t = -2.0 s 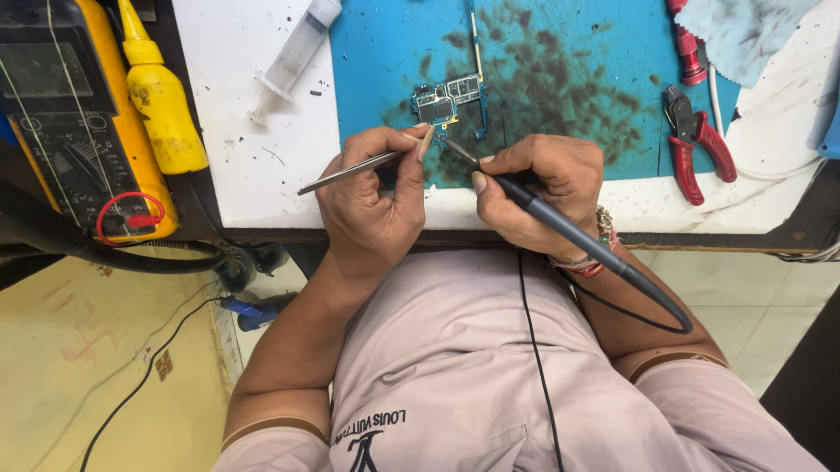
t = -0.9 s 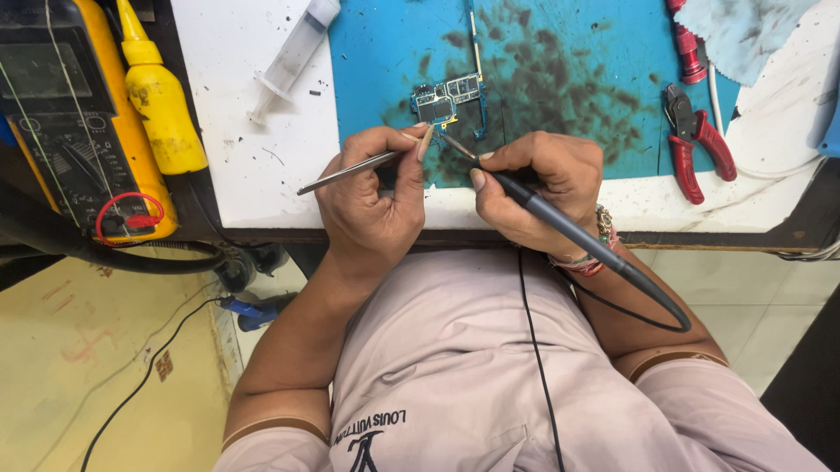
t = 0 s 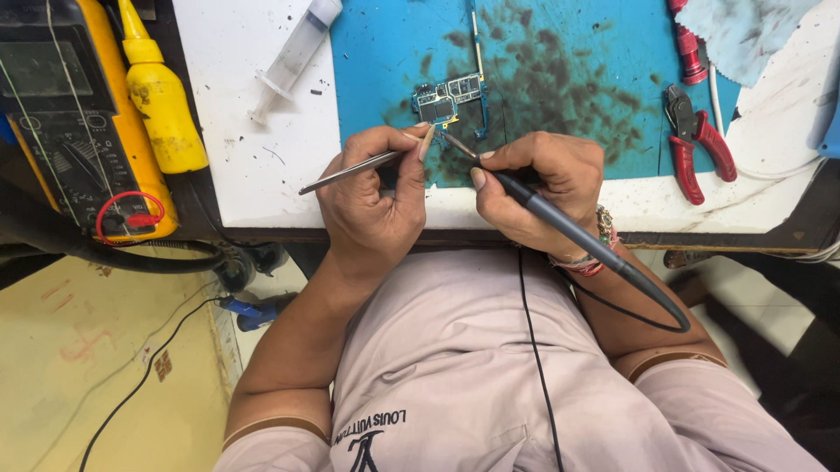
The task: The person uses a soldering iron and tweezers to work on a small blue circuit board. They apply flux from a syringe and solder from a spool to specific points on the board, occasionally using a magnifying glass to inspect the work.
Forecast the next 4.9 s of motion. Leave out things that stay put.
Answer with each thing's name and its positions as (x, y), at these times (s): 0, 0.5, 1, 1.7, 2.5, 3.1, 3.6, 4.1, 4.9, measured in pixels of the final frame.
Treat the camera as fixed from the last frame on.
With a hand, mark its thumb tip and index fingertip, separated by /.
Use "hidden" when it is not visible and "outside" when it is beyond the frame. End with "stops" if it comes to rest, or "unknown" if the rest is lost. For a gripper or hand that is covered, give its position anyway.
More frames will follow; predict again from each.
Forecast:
black soldering iron: (551, 214) (551, 213) (551, 213) (485, 156) (495, 172) (495, 163) (576, 156) (579, 168) (593, 150)
metal tweezers: (365, 165) (363, 164) (365, 164) (327, 181) (340, 199) (342, 153) (335, 149) (345, 132) (358, 127)
small blue circuit board: (449, 101) (450, 99) (450, 99) (450, 107) (446, 138) (445, 139) (440, 130) (443, 129) (447, 125)
left hand: (421, 144)/(408, 136) (420, 143)/(406, 136) (421, 142)/(408, 135) (389, 159)/(362, 149) (407, 177)/(377, 172) (411, 142)/(390, 127) (406, 137)/(390, 117) (416, 119)/(403, 101) (427, 109)/(415, 100)
right hand: (480, 169)/(497, 162) (481, 166)/(498, 159) (480, 168)/(497, 162) (423, 149)/(486, 53) (471, 154)/(460, 110) (466, 154)/(464, 105) (535, 128)/(535, 66) (515, 130)/(527, 115) (517, 124)/(530, 103)

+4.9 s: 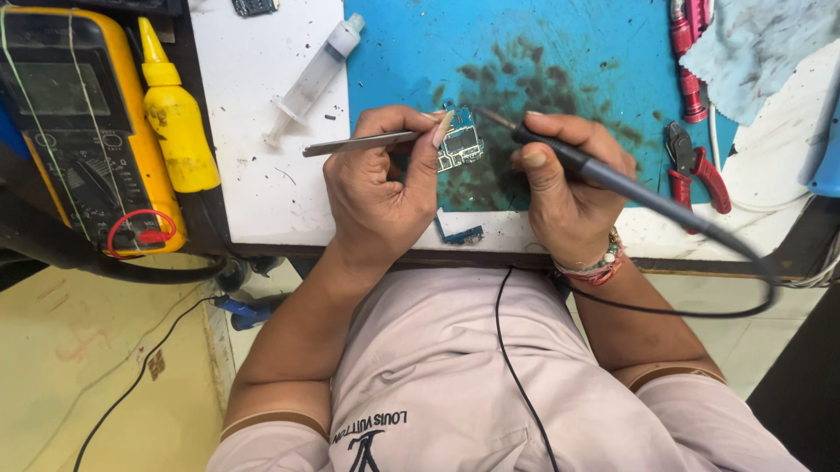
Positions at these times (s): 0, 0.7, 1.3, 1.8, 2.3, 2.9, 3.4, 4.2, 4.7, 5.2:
black soldering iron: (593, 169) (581, 184) (580, 185) (582, 187) (571, 183) (495, 176) (546, 178) (565, 181) (574, 197) (570, 196)
metal tweezers: (373, 140) (377, 139) (377, 142) (378, 141) (380, 140) (375, 160) stops
small blue circuit board: (457, 142) (456, 143) (457, 144) (459, 145) (460, 145) (450, 157) stops
left hand: (439, 126)/(428, 118) (439, 125)/(431, 117) (440, 126)/(432, 122) (443, 127)/(432, 119) (441, 125)/(430, 117) (430, 147)/(419, 134) (430, 139)/(416, 129) stops
right hand: (522, 142)/(534, 123) (516, 149)/(530, 142) (511, 149)/(527, 143) (512, 150)/(527, 144) (514, 148)/(527, 121) (462, 173)/(465, 118) (509, 139)/(515, 111) (490, 158)/(517, 133) (505, 160)/(525, 159) (500, 160)/(521, 159)

